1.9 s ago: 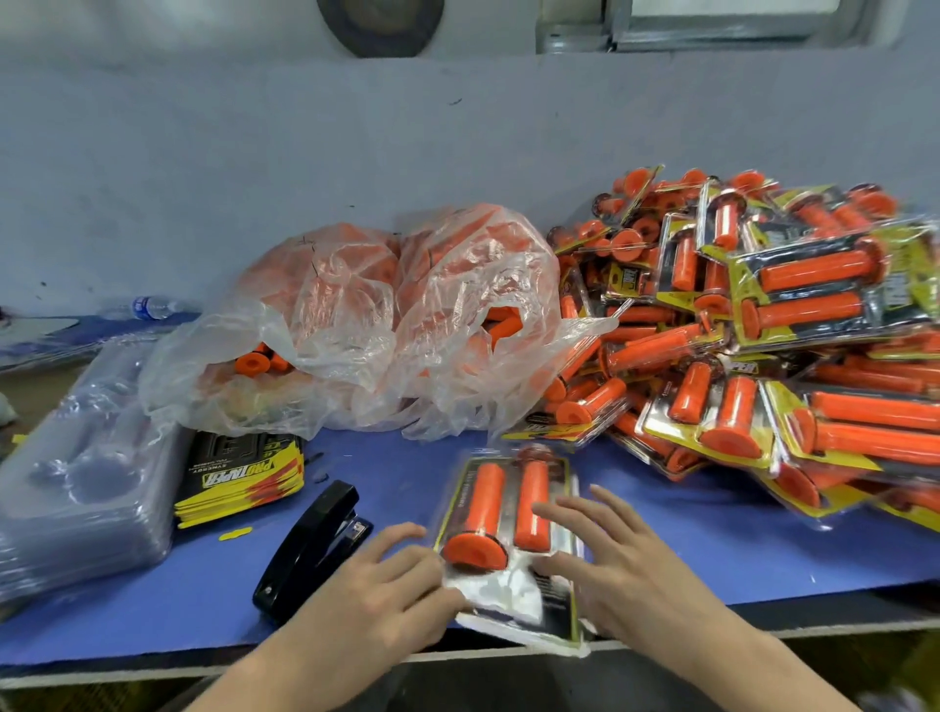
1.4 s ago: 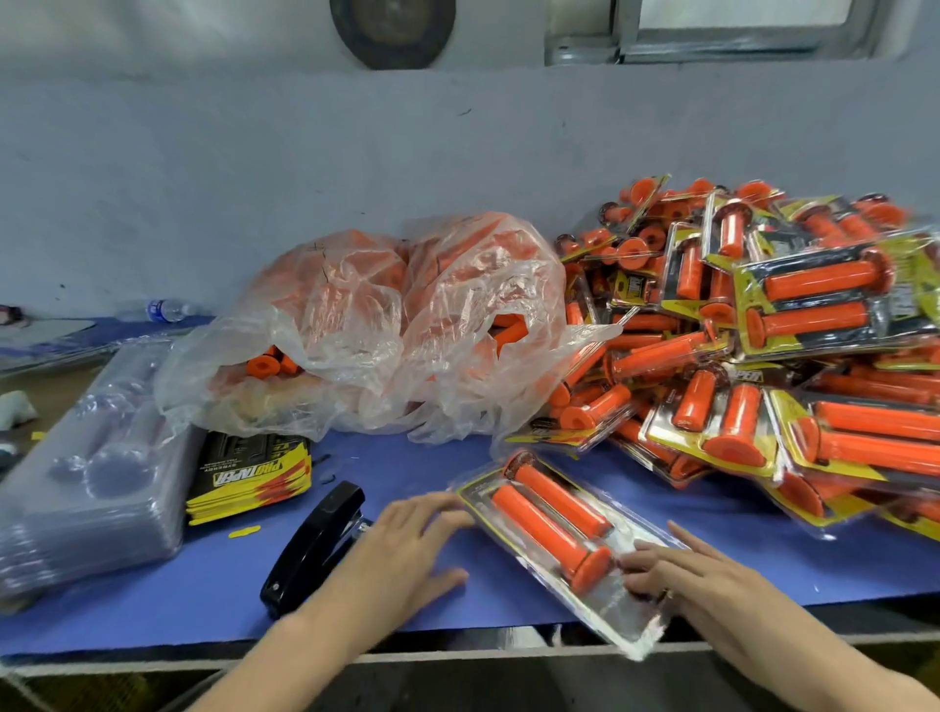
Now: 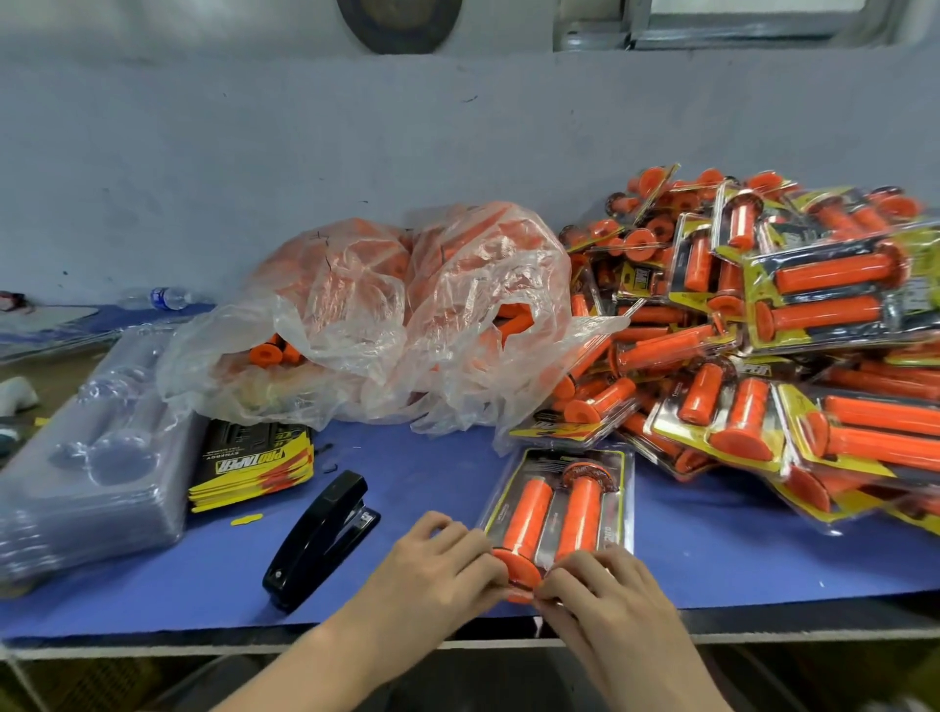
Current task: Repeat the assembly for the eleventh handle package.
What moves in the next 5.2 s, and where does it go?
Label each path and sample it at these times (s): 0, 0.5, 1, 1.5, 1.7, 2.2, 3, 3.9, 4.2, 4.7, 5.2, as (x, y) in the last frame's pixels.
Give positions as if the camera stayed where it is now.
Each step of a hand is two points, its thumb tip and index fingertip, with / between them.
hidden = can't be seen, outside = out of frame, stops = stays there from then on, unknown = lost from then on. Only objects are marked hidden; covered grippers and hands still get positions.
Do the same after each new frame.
blister pack with two orange handle grips: (560, 531) (567, 532) (571, 526) (577, 524) (581, 527) (586, 520) (589, 522) (520, 543) (486, 554) (477, 520) (475, 512)
black stapler: (319, 539) (319, 539) (319, 539) (326, 535) (342, 521) (499, 580) (519, 585) (322, 561) (308, 606) (362, 507) (362, 496)
left hand: (510, 596)/(500, 583) (552, 630)/(544, 619) (543, 584)/(553, 572) (351, 522)/(310, 507) (363, 538)/(355, 541) (538, 521)/(533, 591) (565, 530)/(560, 606) (337, 497)/(366, 555) (308, 527)/(357, 560) (384, 445)/(399, 497) (380, 441)/(387, 493)
right hand: (540, 605)/(549, 612) (541, 635)/(539, 574) (571, 614)/(570, 583) (565, 607)/(560, 578) (558, 589)/(564, 576) (571, 586)/(567, 569) (566, 583)/(575, 580) (433, 529)/(422, 464) (604, 565)/(572, 530) (531, 582)/(521, 573) (540, 521)/(535, 521)

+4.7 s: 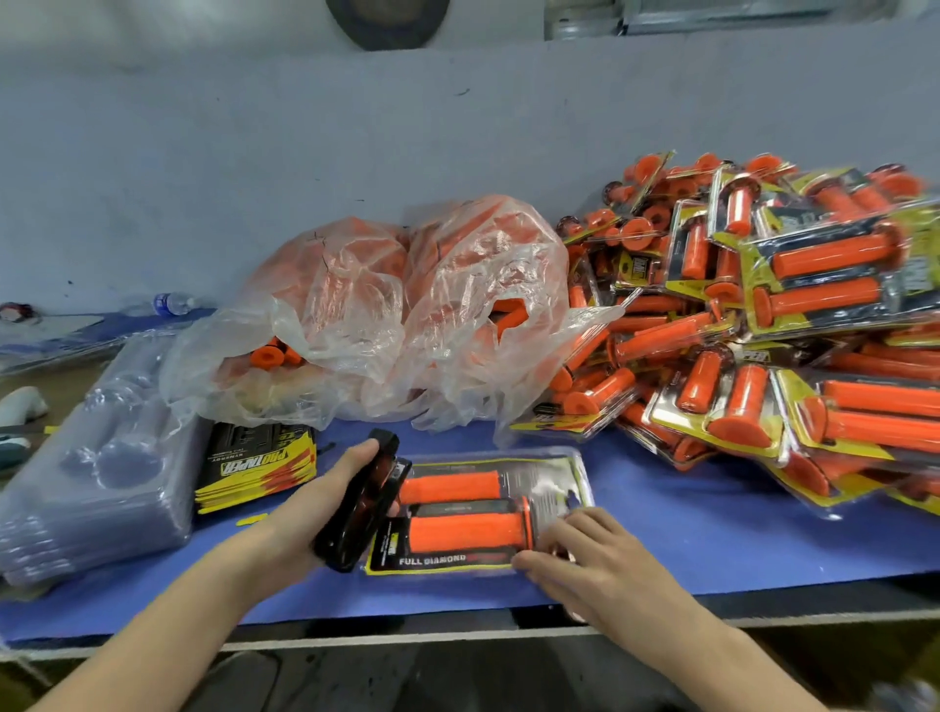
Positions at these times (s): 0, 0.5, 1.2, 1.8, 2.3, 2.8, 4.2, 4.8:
blister pack with two orange handle grips: (476, 512) (475, 504) (469, 509) (485, 503) (493, 499) (501, 499) (531, 490) (522, 488)
black stapler: (361, 502) (362, 491) (464, 652) (501, 644) (527, 629) (506, 641) (531, 630) (535, 626)
left hand: (382, 441)/(399, 491) (379, 437)/(389, 488) (498, 556)/(512, 632) (526, 544)/(545, 616) (542, 528)/(573, 602) (521, 534)/(539, 599) (547, 516)/(576, 609) (538, 520)/(568, 575)
right hand: (530, 571)/(521, 562) (539, 511)/(535, 512) (538, 561)/(528, 553) (547, 545)/(554, 560) (563, 547)/(572, 573) (567, 544)/(553, 553) (579, 540)/(569, 549) (578, 518)/(566, 529)

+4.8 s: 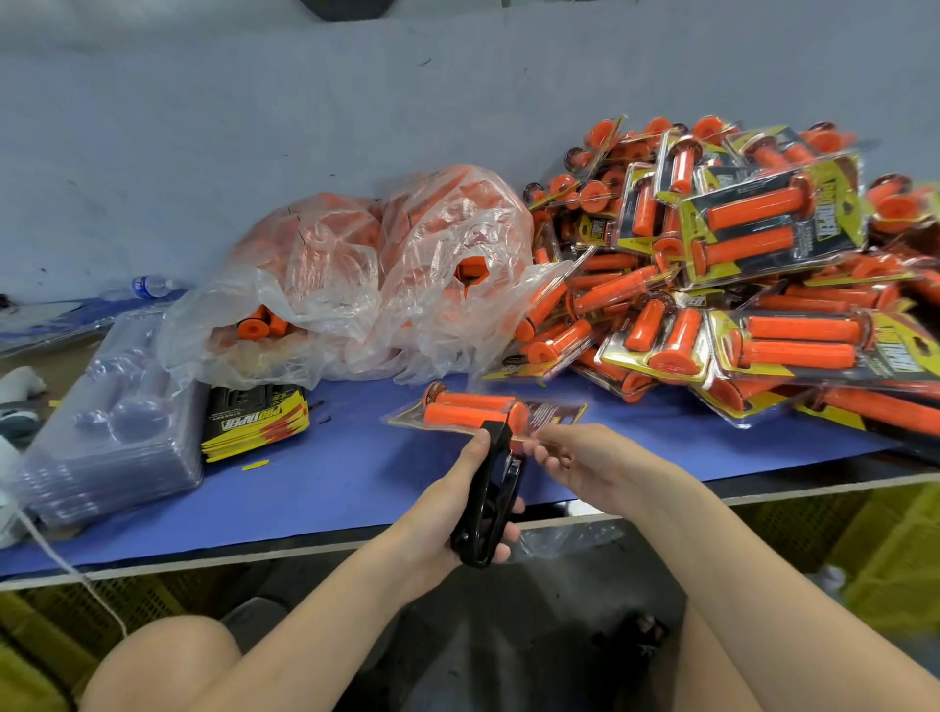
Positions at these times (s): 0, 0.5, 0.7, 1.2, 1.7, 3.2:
blister pack with two orange handle grips: (485, 415) (482, 417) (492, 415) (497, 414) (490, 427) (536, 371)
black stapler: (486, 495) (492, 492) (495, 495) (508, 485) (517, 488) (318, 445)
left hand: (493, 430)/(523, 479) (501, 423)/(529, 478) (506, 425)/(531, 484) (512, 413)/(553, 479) (531, 430)/(560, 479) (521, 417)/(519, 391)
right hand: (532, 437)/(521, 445) (534, 447)/(542, 451) (533, 440)/(542, 452) (537, 443)/(539, 458) (549, 434)/(548, 495) (586, 312)/(551, 357)

